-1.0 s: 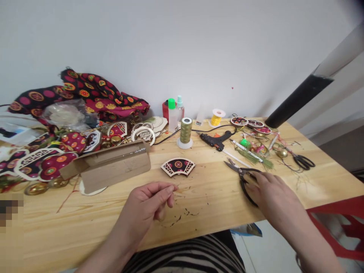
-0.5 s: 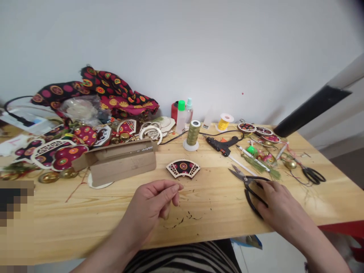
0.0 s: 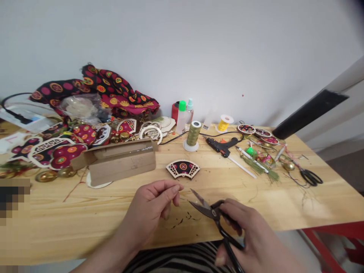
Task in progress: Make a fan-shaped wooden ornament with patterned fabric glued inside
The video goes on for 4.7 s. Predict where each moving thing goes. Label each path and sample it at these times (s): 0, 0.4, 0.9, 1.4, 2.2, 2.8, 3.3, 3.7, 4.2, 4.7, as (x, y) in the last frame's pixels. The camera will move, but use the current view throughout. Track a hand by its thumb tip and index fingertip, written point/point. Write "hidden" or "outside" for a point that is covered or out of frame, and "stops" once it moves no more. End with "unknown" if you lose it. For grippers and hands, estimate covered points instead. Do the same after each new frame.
large black-handled scissors: (219, 219) (205, 210) (203, 208) (204, 209) (194, 253) (247, 188) stops
thin gold thread piece: (181, 193) (179, 194) (179, 194) (179, 195) (169, 197) (166, 196) (182, 194) stops
left hand: (181, 185)/(182, 192) (182, 190)/(185, 195) (183, 192)/(183, 203) (183, 192)/(182, 205) (175, 181)/(173, 189) (169, 179)/(170, 183) (181, 189)/(183, 192) (185, 196)/(188, 196) (185, 196)/(189, 190) (185, 194)/(189, 191)
right hand: (217, 245)/(215, 225) (202, 226)/(206, 219) (198, 221)/(205, 215) (197, 222)/(207, 216) outside (249, 193)/(251, 191) (199, 193)/(192, 185) (188, 193)/(175, 192) (189, 189)/(178, 194) (190, 189)/(180, 194)

